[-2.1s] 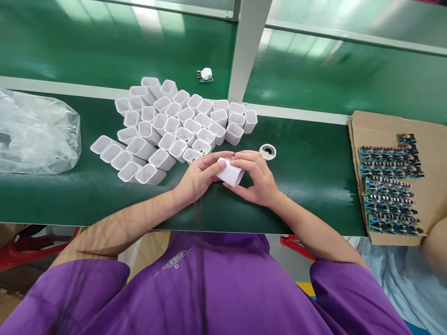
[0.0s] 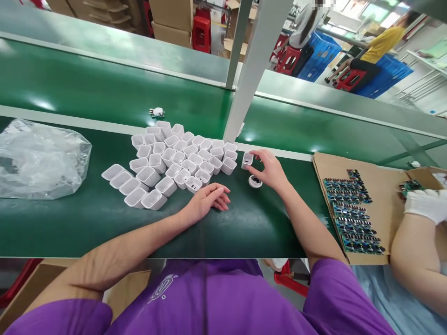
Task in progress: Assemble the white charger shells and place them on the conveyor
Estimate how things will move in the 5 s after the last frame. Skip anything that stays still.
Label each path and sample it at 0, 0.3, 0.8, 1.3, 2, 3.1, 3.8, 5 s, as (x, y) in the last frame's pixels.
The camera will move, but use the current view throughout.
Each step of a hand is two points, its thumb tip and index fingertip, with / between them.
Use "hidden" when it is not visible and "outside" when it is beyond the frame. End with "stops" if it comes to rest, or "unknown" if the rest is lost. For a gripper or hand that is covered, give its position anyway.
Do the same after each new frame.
white charger shell: (247, 161) (229, 189) (217, 185) (219, 187) (224, 193) (227, 196) (226, 196) (219, 202)
left hand: (229, 187)/(229, 193) (223, 178)/(233, 196) (220, 179)/(224, 183) (223, 185)/(223, 183) (226, 198)/(229, 187) (233, 199)/(232, 188) (231, 205)/(232, 186) (230, 197)/(225, 193)
right hand: (246, 167)/(245, 155) (235, 203)/(228, 193) (229, 200)/(228, 200) (229, 197)/(229, 199) (241, 188)/(238, 189) (241, 194)/(236, 196) (240, 195)/(235, 196) (230, 201)/(225, 195)

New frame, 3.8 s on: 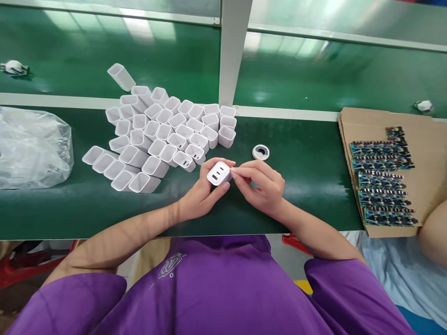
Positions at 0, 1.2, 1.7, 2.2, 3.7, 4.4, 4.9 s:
white charger shell: (219, 174) (212, 182) (212, 183) (214, 170) (151, 80) stops
white charger shell: (226, 137) (226, 137) (226, 137) (226, 137) (230, 140) (221, 159) (208, 153)
left hand: (227, 185)/(226, 162) (224, 176)/(220, 171) (223, 180)/(218, 172) (222, 178)/(221, 155) (212, 160)/(216, 165) (213, 163)/(214, 161) (210, 162)/(206, 148)
right hand: (236, 173)/(230, 175) (223, 181)/(218, 174) (224, 183)/(218, 178) (227, 178)/(229, 163) (229, 147)/(232, 149) (242, 166)/(233, 166) (225, 173)/(226, 176)

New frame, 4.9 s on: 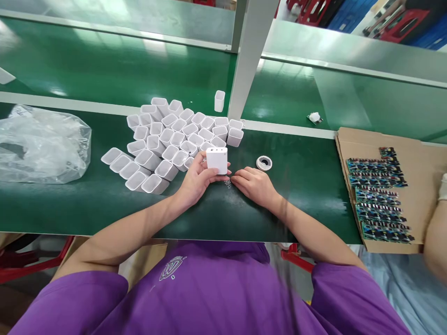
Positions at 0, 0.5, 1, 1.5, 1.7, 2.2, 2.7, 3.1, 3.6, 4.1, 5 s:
white charger shell: (217, 160) (223, 172) (228, 176) (230, 174) (227, 173) (222, 181) (219, 184) (220, 183) (222, 171) (227, 170) (249, 102)
left hand: (220, 168)/(216, 155) (231, 177)/(219, 165) (230, 181)/(230, 162) (234, 186)/(230, 163) (233, 186)/(226, 162) (226, 177)/(226, 169) (226, 178)/(225, 174) (226, 179)/(226, 173) (227, 179)/(225, 158) (223, 167)/(223, 159) (226, 170)/(229, 165)
right hand: (231, 180)/(231, 183) (240, 172)/(235, 174) (240, 170)/(233, 169) (242, 171)/(235, 169) (239, 175)/(231, 167) (229, 178)/(224, 172) (226, 181)/(223, 177) (228, 180)/(225, 179) (230, 180)/(232, 167) (227, 180)/(233, 165) (253, 105)/(258, 86)

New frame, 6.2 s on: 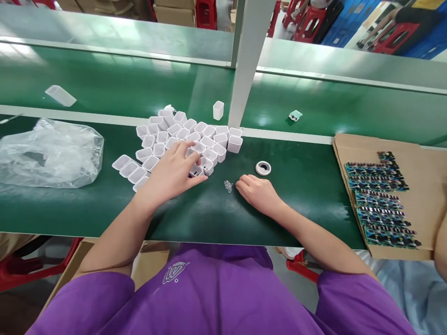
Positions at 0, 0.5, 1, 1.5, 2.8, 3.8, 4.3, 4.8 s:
white charger shell: (196, 169) (225, 170) (236, 180) (234, 187) (228, 183) (223, 189) (226, 185) (223, 174)
left hand: (204, 173)/(199, 166) (219, 167)/(212, 166) (237, 185)/(236, 172) (236, 193)/(237, 178) (228, 186)/(234, 166) (230, 188)/(228, 183) (229, 189)/(229, 176) (228, 182)/(220, 167)
right hand: (241, 184)/(241, 189) (240, 187)/(238, 190) (248, 182)/(245, 184) (249, 177)/(245, 179) (238, 184)/(235, 176) (233, 190)/(231, 189) (233, 189)/(231, 188) (229, 192)/(232, 174)

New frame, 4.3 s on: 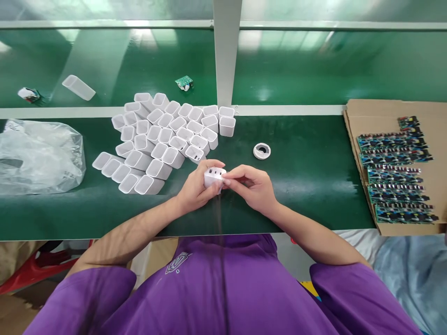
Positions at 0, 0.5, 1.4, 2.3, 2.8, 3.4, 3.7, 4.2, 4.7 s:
white charger shell: (214, 178) (205, 167) (257, 83) (228, 85) (206, 87) stops
white charger shell: (227, 127) (227, 127) (227, 127) (214, 160) (202, 147) (216, 164) (216, 164) (213, 173) (218, 176)
left hand: (221, 181)/(220, 166) (218, 174)/(208, 157) (210, 161)/(211, 154) (219, 173)/(210, 148) (206, 160)/(197, 137) (215, 175)/(211, 149) (220, 182)/(211, 152) (225, 180)/(213, 165) (226, 185)/(226, 160)
right hand: (224, 182)/(223, 180) (221, 184)/(222, 164) (257, 85)/(256, 70) (219, 166)/(220, 161) (227, 173)/(228, 174) (230, 166)/(227, 169) (227, 170)/(224, 172) (225, 177)/(220, 178) (229, 172)/(223, 172)

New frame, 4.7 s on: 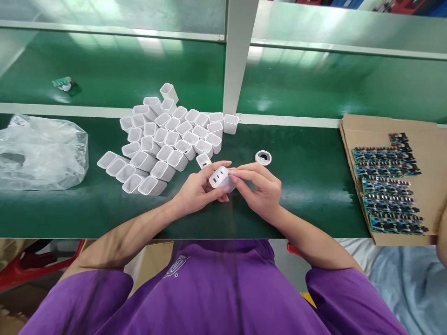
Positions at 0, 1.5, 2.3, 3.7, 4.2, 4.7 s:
white charger shell: (221, 180) (216, 186) (214, 186) (216, 187) (210, 190) (210, 189)
round white and black disc: (263, 158) (263, 158) (263, 158) (240, 181) (234, 191) (235, 192)
left hand: (231, 189)/(230, 164) (222, 182)/(221, 175) (222, 188)/(222, 178) (227, 184)/(225, 179) (223, 192)/(221, 189) (224, 190)/(218, 186)
right hand: (234, 176)/(228, 176) (224, 185)/(219, 178) (225, 187)/(220, 186) (231, 178)/(232, 172) (227, 188)/(224, 184) (225, 189)/(222, 184)

